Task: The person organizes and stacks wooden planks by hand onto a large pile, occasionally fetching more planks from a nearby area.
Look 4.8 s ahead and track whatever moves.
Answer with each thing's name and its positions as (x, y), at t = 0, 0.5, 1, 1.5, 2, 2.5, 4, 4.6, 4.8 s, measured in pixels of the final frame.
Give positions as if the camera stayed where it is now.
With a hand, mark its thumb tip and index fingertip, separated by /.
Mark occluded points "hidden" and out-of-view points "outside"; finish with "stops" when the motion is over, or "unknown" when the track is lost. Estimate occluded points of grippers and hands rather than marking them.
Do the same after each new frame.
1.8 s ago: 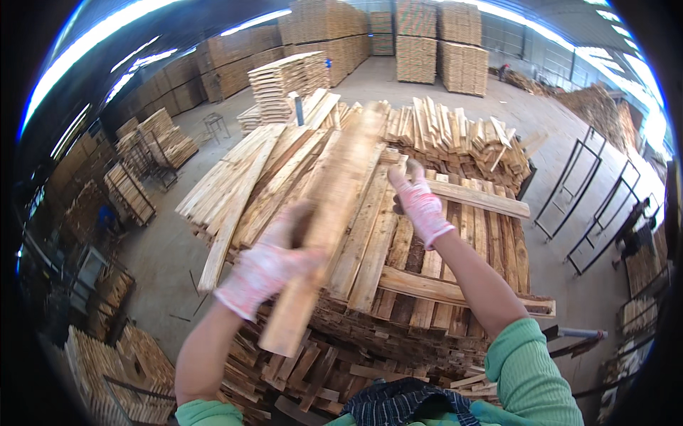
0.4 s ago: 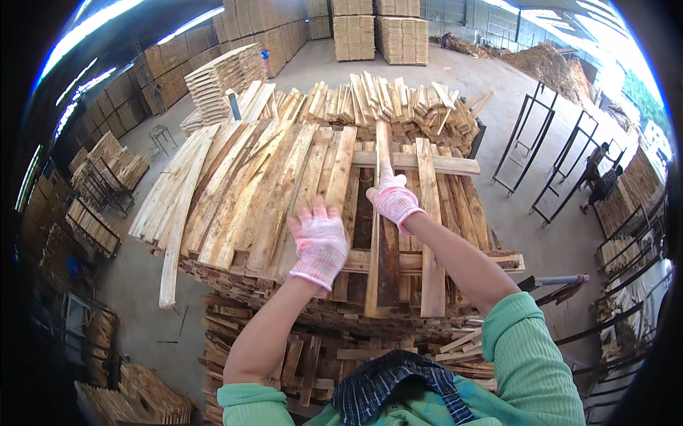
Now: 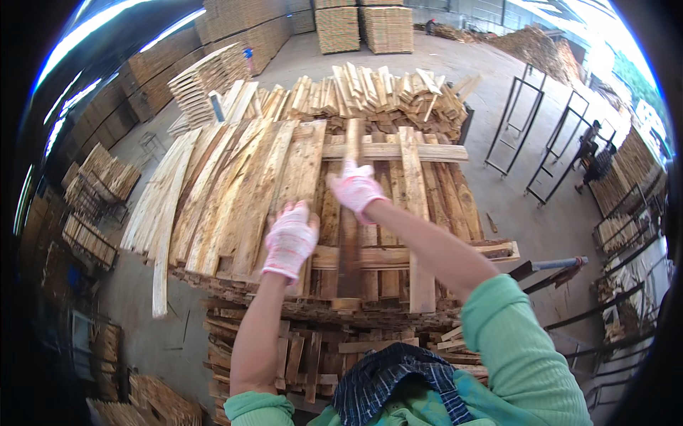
dark brown streaked plank: (350, 211) (322, 206) (322, 206) (322, 206) hidden hidden hidden hidden hidden
tan wooden plank: (417, 211) (421, 217) (341, 213) (353, 205) (353, 205) hidden hidden hidden hidden
left hand: (310, 215)/(304, 203) (306, 286)/(303, 265) (339, 289)/(322, 271) (346, 291)/(334, 268) (346, 296)/(333, 269) (422, 361)/(422, 357) (467, 331)/(469, 317) (431, 365)/(437, 353) (434, 365)/(430, 348)
right hand: (330, 177)/(350, 162) (384, 174)/(393, 156) (337, 192)/(341, 172) (478, 277)/(471, 238) (488, 257)/(492, 227) (516, 350)/(514, 349) (451, 366)/(448, 383) stops

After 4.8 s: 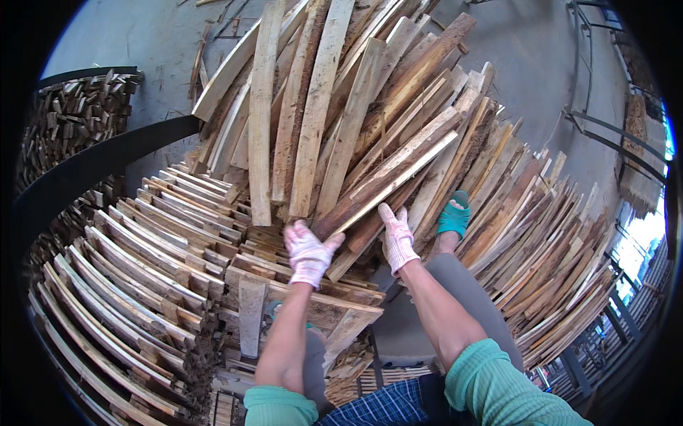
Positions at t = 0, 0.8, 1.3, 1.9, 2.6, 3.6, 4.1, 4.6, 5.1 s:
bundle of wooden planks: (390, 170) (392, 175) (422, 198) (481, 216) (470, 282) hidden hidden hidden hidden
left hand: (341, 237)/(293, 219) (339, 223)/(316, 223) (403, 297)/(360, 265) (509, 304)/(430, 262) (475, 322)/(465, 303) unknown
right hand: (378, 206)/(398, 205) (383, 198)/(401, 194) (438, 224)/(443, 209) (525, 234)/(497, 212) (506, 302)/(476, 289) unknown

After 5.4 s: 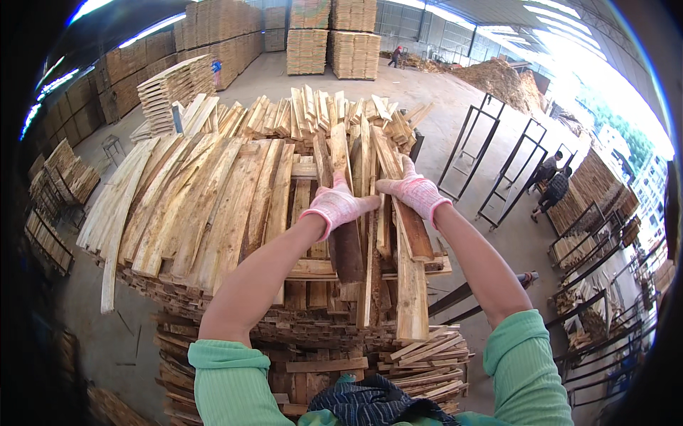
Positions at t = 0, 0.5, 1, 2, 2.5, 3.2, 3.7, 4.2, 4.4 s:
bundle of wooden planks: (384, 224) (406, 221) (433, 222) (432, 219) (419, 217) (413, 214) (419, 224) stops
dark bark-covered plank: (339, 218) (336, 230) (300, 233) (284, 237) (285, 232) (288, 223) stops
pale plank with dark end: hidden (340, 209) (307, 216) (318, 224) (304, 219) (299, 216) stops
long pale wooden plank: (406, 245) (387, 232) (387, 232) (387, 232) (387, 232) (352, 240) (296, 231) (201, 142) (242, 205)
left hand: (374, 202)/(330, 173) (349, 232)/(322, 191) (311, 235)/(292, 199) (292, 227)/(279, 196) (313, 222)/(307, 193) (361, 214)/(340, 190) (298, 218)/(295, 191) (212, 110)/(203, 86) (245, 190)/(240, 167)
right hand: (382, 187)/(408, 157) (408, 200)/(409, 184) (411, 193)/(418, 175) (413, 207)/(418, 184) (402, 210)/(409, 185) (406, 210)/(414, 186) (402, 210)/(410, 186) stops

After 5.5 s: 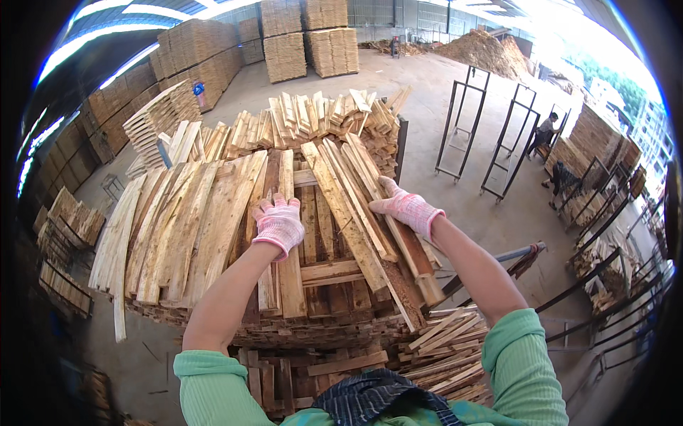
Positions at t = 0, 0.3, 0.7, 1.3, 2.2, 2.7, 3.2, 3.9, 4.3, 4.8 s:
bundle of wooden planks: (395, 216) (398, 217) (398, 218) (396, 216) (393, 216) (392, 216) (374, 214) (351, 221) (348, 233) (320, 237)
yellowish wooden plank: (345, 216) (346, 216) (324, 223) (314, 231) (319, 234) (302, 235) stops
bunch of narrow wooden slats: (363, 213) (363, 213) (363, 213) (363, 213) (363, 213) (355, 217) (274, 226) (249, 248) (245, 245) (270, 218)
left hand: (299, 220)/(291, 199) (335, 199)/(316, 186) (333, 200)/(304, 184) (325, 212)/(306, 191) (322, 217)/(315, 196) (352, 189)/(315, 190) (302, 176)/(289, 171) (270, 255)/(242, 235) (268, 254)/(244, 236) (261, 262)/(241, 234)
right hand: (372, 205)/(383, 177) (376, 208)/(387, 181) (366, 210)/(385, 176) (369, 210)/(382, 177) (371, 209)/(380, 177) (374, 209)/(383, 177) (353, 201)/(365, 174) (331, 216)/(342, 179) (328, 233)/(339, 206) (345, 186)/(345, 160)

